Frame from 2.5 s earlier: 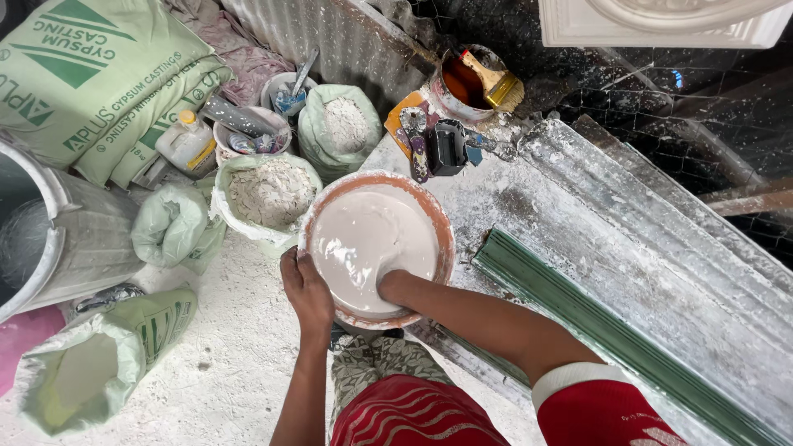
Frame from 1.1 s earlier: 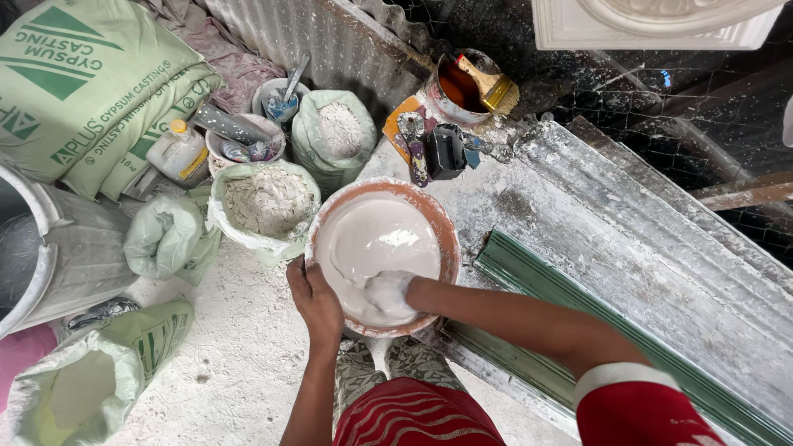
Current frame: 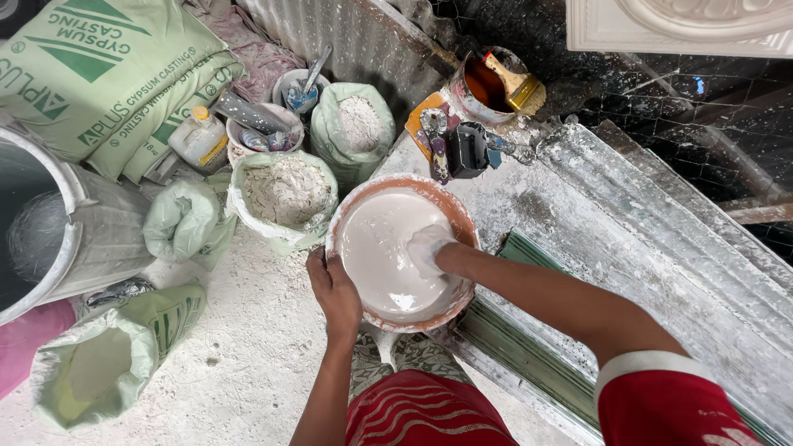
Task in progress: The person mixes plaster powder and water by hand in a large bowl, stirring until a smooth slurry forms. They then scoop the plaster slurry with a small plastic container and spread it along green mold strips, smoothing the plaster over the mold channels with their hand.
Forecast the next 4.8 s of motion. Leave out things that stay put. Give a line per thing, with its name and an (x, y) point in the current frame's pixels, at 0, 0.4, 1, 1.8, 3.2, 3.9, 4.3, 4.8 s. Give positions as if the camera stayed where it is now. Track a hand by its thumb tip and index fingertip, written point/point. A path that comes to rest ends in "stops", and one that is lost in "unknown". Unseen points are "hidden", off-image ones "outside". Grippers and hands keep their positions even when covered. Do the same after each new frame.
small black plastic scoop container: (467, 150) (467, 150) (467, 150) (467, 150) (450, 202) (423, 196) (373, 220) (372, 220)
left hand: (330, 255)/(322, 246) (329, 258)/(324, 247) (329, 255)/(327, 245) (326, 243)/(296, 224) (443, 204)/(421, 195) (409, 219)/(384, 193) (370, 242)/(380, 212) (364, 231)/(354, 214)
right hand: (422, 271)/(430, 264) (371, 274)/(385, 274) (392, 246)/(396, 243) (434, 224)/(432, 228) (569, 317)/(573, 315) (554, 316)/(552, 317) (547, 325)/(548, 329) (552, 367)/(555, 366)

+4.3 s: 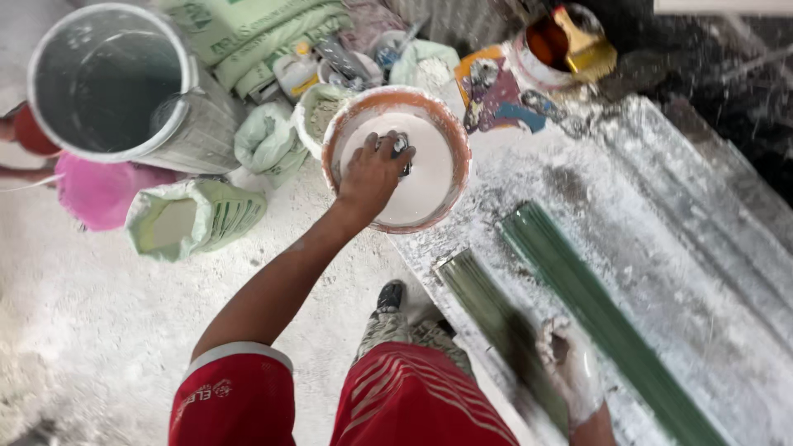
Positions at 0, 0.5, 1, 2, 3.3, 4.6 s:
small black plastic scoop container: (399, 152) (400, 155) (401, 158) (520, 194) (521, 225) outside
left hand: (393, 177)/(410, 151) (397, 173)/(395, 157) (377, 148)/(383, 135) (489, 179)/(500, 180) (503, 216)/(509, 199) outside
right hand: (556, 324)/(555, 329) (542, 364)/(546, 363) (549, 359)/(554, 359) outside outside outside

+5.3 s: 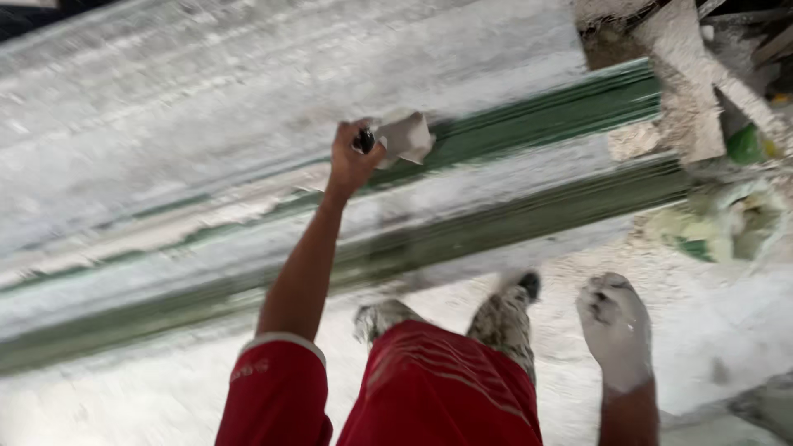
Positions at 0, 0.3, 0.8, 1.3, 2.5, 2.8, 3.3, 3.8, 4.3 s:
small black plastic scoop container: (399, 138) (492, 108) (611, 117) (576, 196) (69, 340) outside outside outside outside
left hand: (381, 136)/(373, 112) (464, 121)/(453, 97) (573, 133)/(552, 117) (552, 213)/(529, 195) (143, 317)/(110, 314) (65, 350)/(25, 351) outside outside outside
right hand: (605, 291)/(611, 286) (685, 272)/(690, 271) (702, 259)/(708, 258) (682, 239)/(684, 235) (295, 265)/(291, 264) (201, 276)/(196, 275) (66, 301)/(56, 300) (3, 317)/outside (10, 319)/outside

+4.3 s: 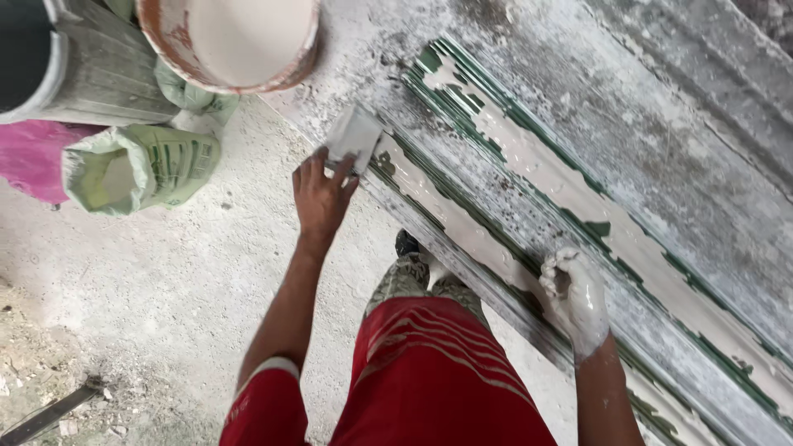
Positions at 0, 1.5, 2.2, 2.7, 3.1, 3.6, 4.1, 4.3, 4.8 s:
small black plastic scoop container: (354, 138) (438, 63) (351, 35) stops
left hand: (356, 181)/(349, 152) (439, 122)/(440, 91) (441, 119)/(401, 111) (495, 93)/(444, 79) (565, 163)/(515, 147) (707, 303)/(652, 282) outside/(781, 388) outside outside
right hand: (562, 263)/(565, 260) (554, 121)/(537, 139) (500, 58)/(484, 58) (458, 98)/(453, 69) (541, 180)/(529, 148) (699, 328)/(682, 292) outside outside outside

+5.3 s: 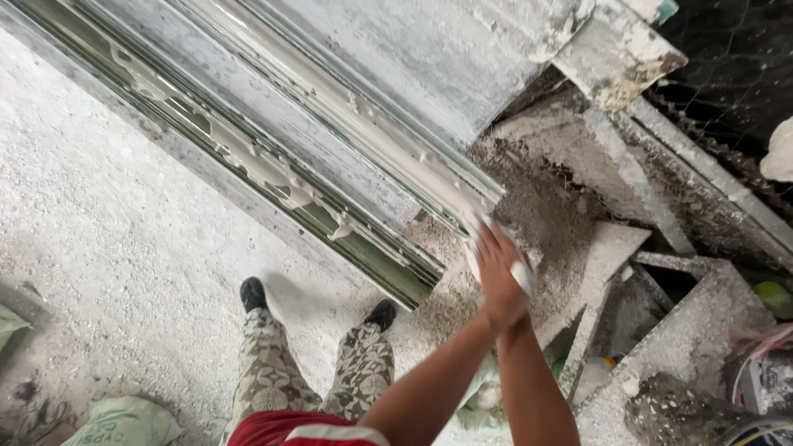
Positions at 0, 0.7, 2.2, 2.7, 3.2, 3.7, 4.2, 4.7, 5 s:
left hand: (520, 275)/(490, 224) (225, 178)/(275, 160) outside outside outside outside outside (201, 35)/(154, 23) (284, 105)/(238, 91)
right hand: (509, 234)/(489, 206) (425, 166)/(428, 122) outside outside outside outside outside (127, 17)/outside (216, 96)/(221, 72)

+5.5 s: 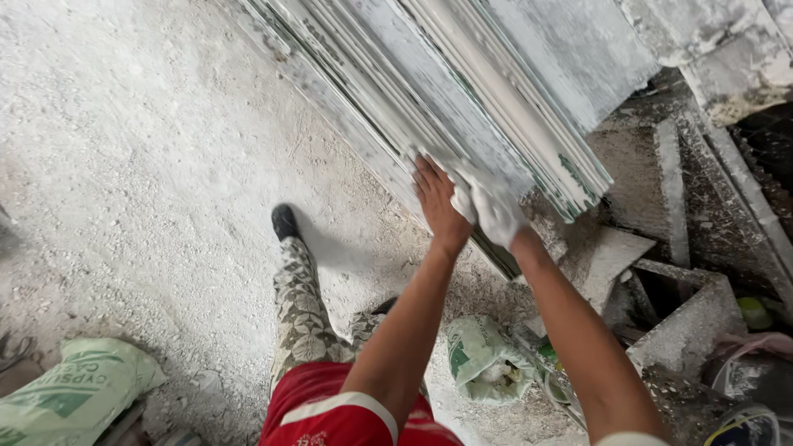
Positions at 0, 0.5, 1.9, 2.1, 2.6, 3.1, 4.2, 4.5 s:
left hand: (465, 185)/(423, 153) (527, 280)/(493, 244) (236, 182)/(267, 173) (151, 120)/(193, 122) outside outside outside outside
right hand: (474, 180)/(457, 162) (504, 265)/(487, 247) (366, 79)/(365, 28) outside outside outside outside outside

